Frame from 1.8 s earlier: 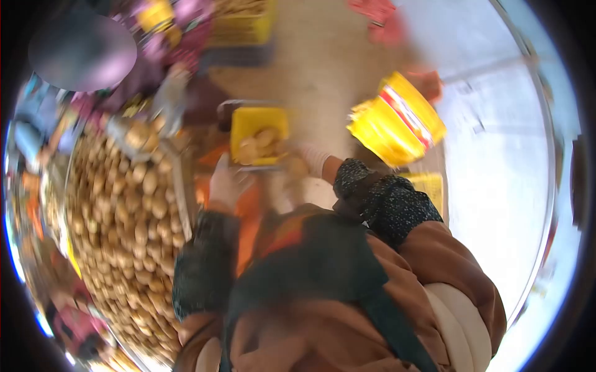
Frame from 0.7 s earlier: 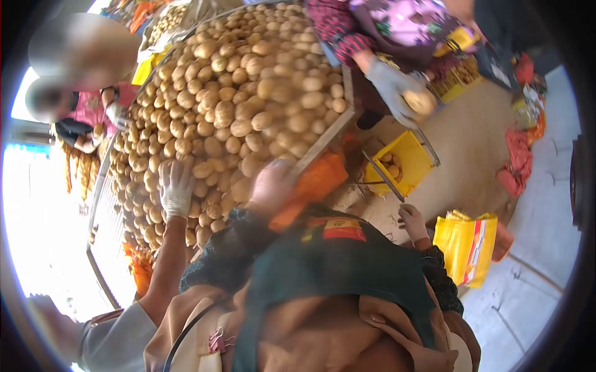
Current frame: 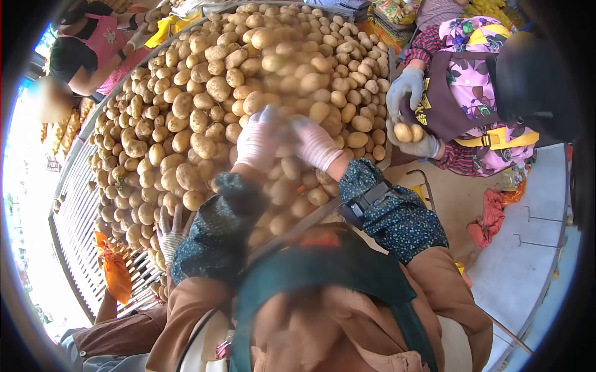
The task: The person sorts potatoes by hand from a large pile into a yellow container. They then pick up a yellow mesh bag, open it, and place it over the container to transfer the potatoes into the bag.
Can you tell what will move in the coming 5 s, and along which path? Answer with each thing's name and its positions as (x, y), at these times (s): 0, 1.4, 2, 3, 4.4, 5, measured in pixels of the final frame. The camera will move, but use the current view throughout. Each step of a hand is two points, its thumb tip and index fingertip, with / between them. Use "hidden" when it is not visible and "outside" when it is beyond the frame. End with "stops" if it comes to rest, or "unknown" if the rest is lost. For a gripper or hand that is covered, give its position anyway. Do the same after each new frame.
handful of tan potatoes: hidden (246, 195) (243, 198) (249, 213) (308, 226) (403, 245)
round tan potato: hidden hidden hidden (270, 173) (350, 230) (406, 252)
left hand: (283, 129)/(270, 108) (232, 175)/(255, 164) (230, 180)/(248, 173) (215, 194)/(249, 185) (280, 202)/(320, 204) (407, 223)/(414, 235)
right hand: (291, 141)/(286, 120) (276, 147)/(284, 132) (310, 123)/(296, 123) (274, 176)/(262, 158) (353, 209)/(339, 208) (418, 244)/(411, 241)

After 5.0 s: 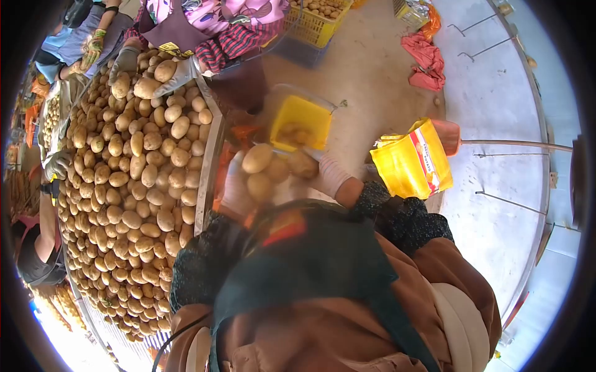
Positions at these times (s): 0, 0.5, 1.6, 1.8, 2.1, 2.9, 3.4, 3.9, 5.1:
handful of three potatoes: hidden hidden hidden (118, 260) hidden hidden (124, 240) (127, 276) (115, 277)
pair of tan potatoes: hidden hidden hidden hidden hidden hidden (137, 218) (164, 230) (136, 236)
left hand: (240, 150)/(267, 150) (251, 140)/(265, 140) (127, 252)/(117, 250) (109, 260)/(110, 247) (116, 232)/(104, 229) (135, 229)/(129, 223) (127, 247)/(119, 236) (119, 281)/(114, 271) (103, 289)/(106, 267)
right hand: (305, 147)/(298, 150) (301, 149)/(294, 150) (170, 190)/(159, 181) (169, 190)/(157, 181) (161, 187)/(152, 178) (114, 225)/(102, 211) (125, 214)/(127, 214) (171, 230)/(156, 225) (132, 245)/(131, 232)

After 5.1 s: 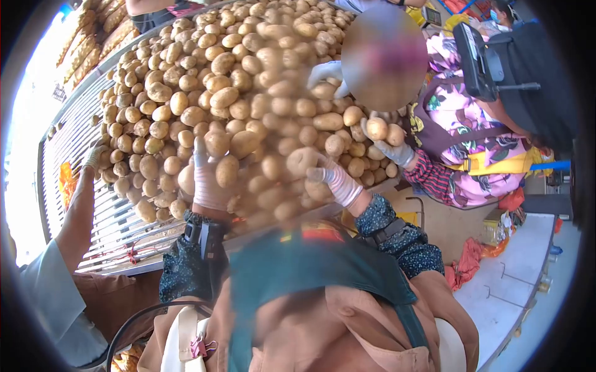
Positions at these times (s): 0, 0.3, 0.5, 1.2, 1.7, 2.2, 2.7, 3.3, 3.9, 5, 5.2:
handful of three potatoes: (229, 153) (273, 174) (312, 191) (407, 253) hidden hidden hidden hidden hidden hidden hidden
pair of tan potatoes: (309, 173) (345, 187) (375, 210) (410, 283) (416, 284) (404, 259) (392, 251) (396, 258) hidden hidden hidden
oval pale potato: hidden hidden hidden hidden hidden hidden hidden hidden (291, 213) (275, 198) (273, 195)
left hand: (197, 137)/(233, 134) (239, 153)/(282, 154) (282, 165)/(325, 171) (414, 233)/(414, 245) (418, 265)/(414, 254) (404, 258)/(403, 246) (388, 252)/(388, 239) (352, 240)/(355, 227) (271, 212)/(267, 202) (273, 214)/(272, 186) (270, 212)/(271, 184)
right hand: (307, 176)/(297, 158) (354, 188)/(327, 166) (383, 214)/(357, 189) (413, 287)/(407, 270) (417, 287)/(415, 272) (402, 267)/(401, 252) (392, 258)/(390, 250) (405, 249)/(397, 249) (358, 219)/(357, 211) (286, 204)/(281, 183) (282, 201)/(276, 181)

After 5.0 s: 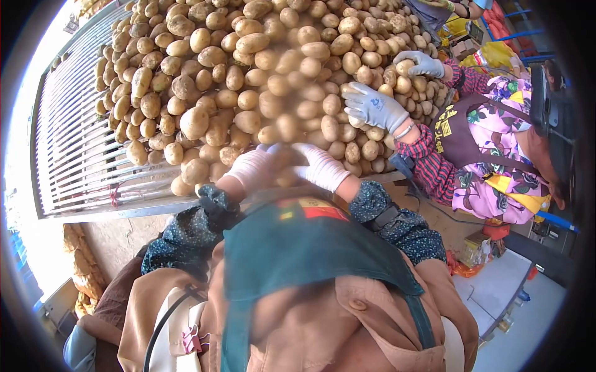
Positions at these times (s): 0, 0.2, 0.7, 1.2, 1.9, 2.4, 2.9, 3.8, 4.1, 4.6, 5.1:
oval pale potato: (284, 160) (282, 156) (286, 129) (290, 124) (293, 127) (292, 122) (289, 115) (285, 115) (284, 112) stops
left hand: (279, 177)/(285, 146) (276, 174)/(283, 143) (285, 151)/(280, 118) (291, 141)/(285, 113) (294, 141)/(289, 116) (293, 136)/(293, 113) (297, 128)/(286, 102) (292, 126)/(287, 105) (291, 123)/(285, 104) (292, 123)/(284, 99) (294, 127)/(286, 96)
right hand: (293, 168)/(293, 146) (290, 165)/(288, 142) (298, 129)/(294, 110) (304, 112)/(301, 105) (310, 122)/(302, 108) (306, 120)/(307, 105) (298, 117)/(298, 102) (303, 109)/(300, 103) (302, 113)/(299, 99) (297, 117)/(300, 110) (300, 104)/(300, 96)

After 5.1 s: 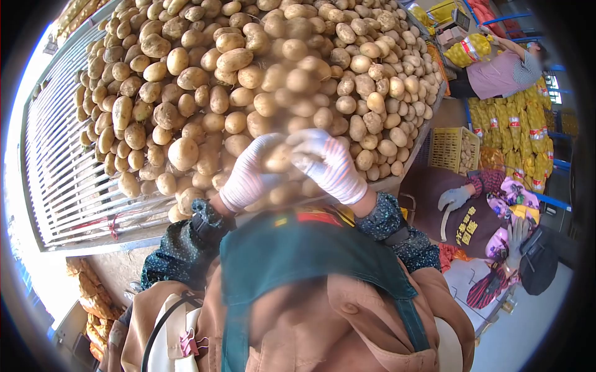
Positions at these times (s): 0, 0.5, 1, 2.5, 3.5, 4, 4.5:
oval pale potato: (278, 158) (295, 151) (316, 148) (315, 132) (317, 152) (318, 161) hidden
large round potato: (183, 153) (183, 153) (193, 138) (325, 114) (331, 136) (271, 129) (285, 130)
left hand: (289, 176)/(280, 137) (289, 169)/(283, 135) (211, 142)/(199, 119) (296, 130)/(307, 139) (289, 133)/(293, 135) (252, 103)/(276, 110) (266, 112)/(293, 122)
right hand: (296, 158)/(296, 148) (282, 172)/(295, 128) (338, 132)/(311, 133) (328, 127)/(328, 95) (347, 149)/(340, 109) (305, 167)/(306, 131) (301, 178)/(288, 156)

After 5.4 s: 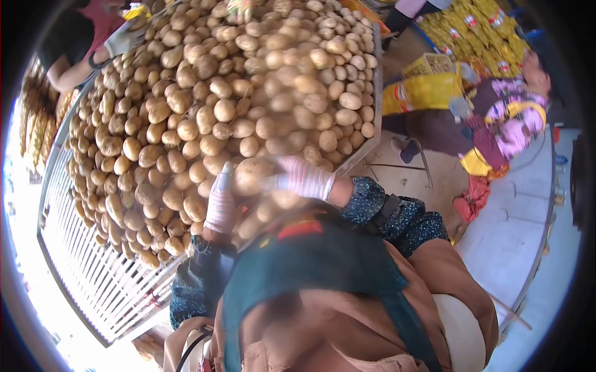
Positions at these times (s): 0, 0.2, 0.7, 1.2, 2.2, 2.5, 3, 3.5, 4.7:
large round potato: (254, 175) (267, 177) (358, 189) (362, 198) (301, 108) (352, 121) hidden hidden hidden
left hand: (226, 160)/(250, 161) (247, 167)/(271, 169) (358, 198)/(353, 186) (374, 205)/(375, 183) (304, 116)/(288, 89) (357, 128)/(353, 105) (415, 215)/(412, 203) (431, 234)/(428, 224) (417, 239)/(412, 229)
right hand: (260, 184)/(254, 161) (282, 182)/(275, 162) (341, 191)/(334, 178) (401, 203)/(396, 174) (393, 283)/(390, 285) (395, 281)/(391, 283) (423, 283)/(423, 284) (422, 281)/(422, 284) (426, 277)/(423, 283)

